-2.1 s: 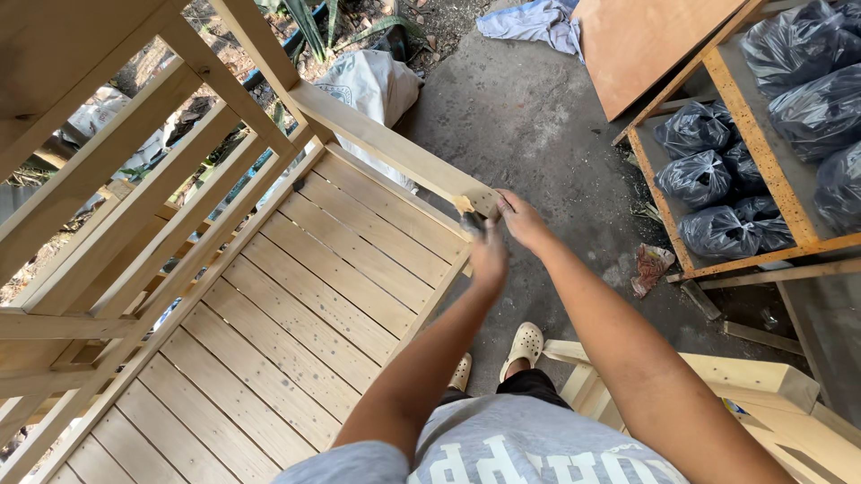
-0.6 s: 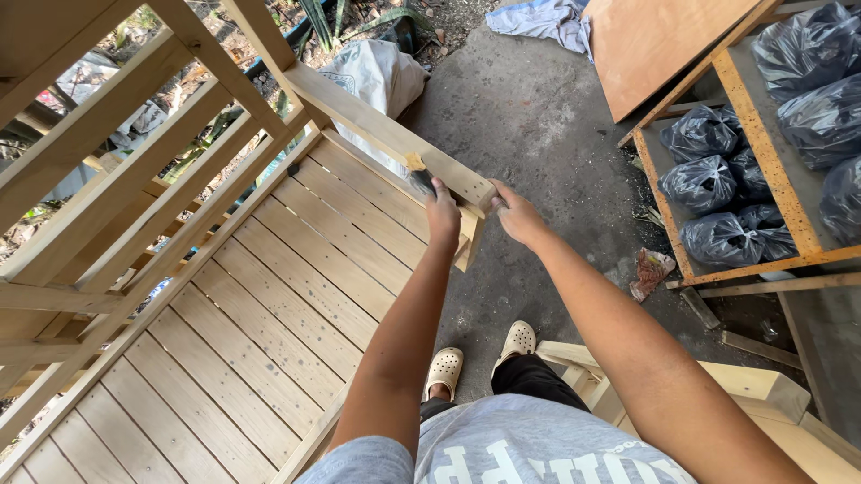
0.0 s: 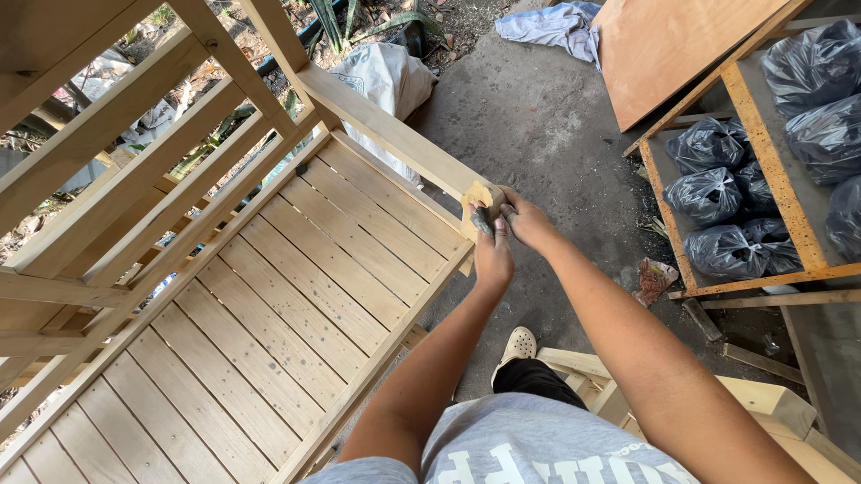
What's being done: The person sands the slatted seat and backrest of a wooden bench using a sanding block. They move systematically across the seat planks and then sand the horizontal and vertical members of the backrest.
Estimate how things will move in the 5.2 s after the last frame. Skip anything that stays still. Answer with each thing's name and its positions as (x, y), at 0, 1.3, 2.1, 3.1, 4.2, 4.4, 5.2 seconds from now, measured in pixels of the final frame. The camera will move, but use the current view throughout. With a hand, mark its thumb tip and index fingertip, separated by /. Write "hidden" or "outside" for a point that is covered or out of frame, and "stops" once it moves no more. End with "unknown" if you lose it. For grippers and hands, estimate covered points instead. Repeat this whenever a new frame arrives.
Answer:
dark worn sandpaper sheet: (480, 219) (464, 223) (472, 237) (466, 223) (444, 224) (462, 233) (456, 233)
left hand: (484, 198)/(464, 188) (462, 210)/(474, 202) (472, 228)/(488, 224) (470, 216)/(484, 219) (450, 218)/(464, 206) (466, 223)/(475, 211) (458, 225)/(465, 214)

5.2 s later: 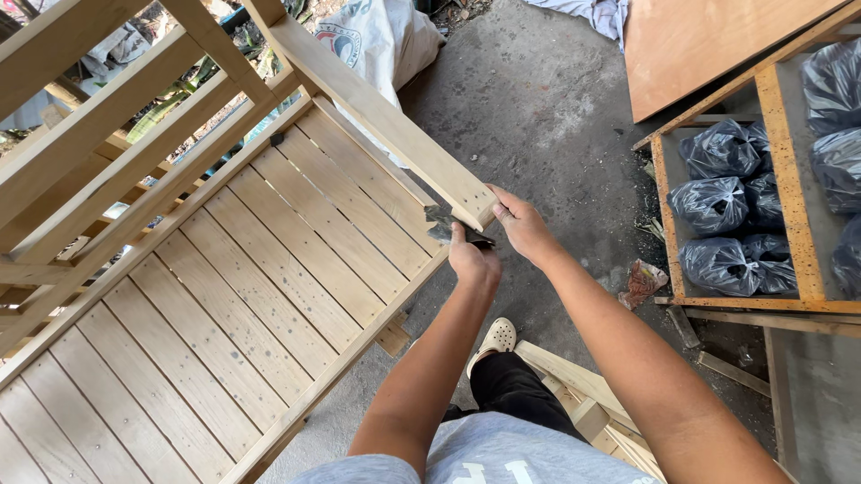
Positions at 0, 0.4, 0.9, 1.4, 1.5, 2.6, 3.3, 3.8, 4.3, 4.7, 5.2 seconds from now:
dark worn sandpaper sheet: (444, 226) (444, 225) (436, 215) (444, 167) (503, 167) (494, 207) (487, 200) (490, 192) (489, 184) (494, 188) (481, 184)
left hand: (447, 218)/(456, 206) (449, 219)/(457, 208) (448, 209)/(463, 198) (412, 167)/(428, 164) (478, 156)/(484, 163) (468, 172)/(468, 168) stops
right hand: (495, 204)/(484, 186) (495, 206)/(485, 189) (499, 206)/(488, 189) (508, 180)/(489, 147) (548, 158)/(496, 146) (500, 216)/(473, 198) (494, 200)/(470, 191) (501, 199)/(474, 189) (506, 190)/(478, 185) (501, 199)/(484, 189) (491, 183)/(464, 190)

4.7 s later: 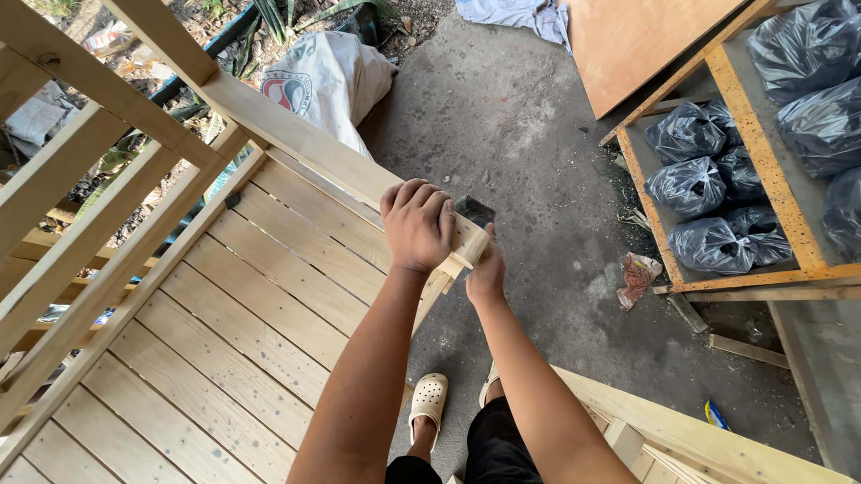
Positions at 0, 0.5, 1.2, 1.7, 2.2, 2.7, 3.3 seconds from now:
dark worn sandpaper sheet: (474, 212) (459, 211) (479, 218) (485, 232) (488, 206) (505, 223) (492, 224)
right hand: (483, 223)/(463, 214) (470, 207)/(443, 219) (500, 237)/(472, 219) (479, 244)/(463, 230) (510, 220)/(461, 213) (509, 237)/(479, 222) (508, 235)/(485, 236)

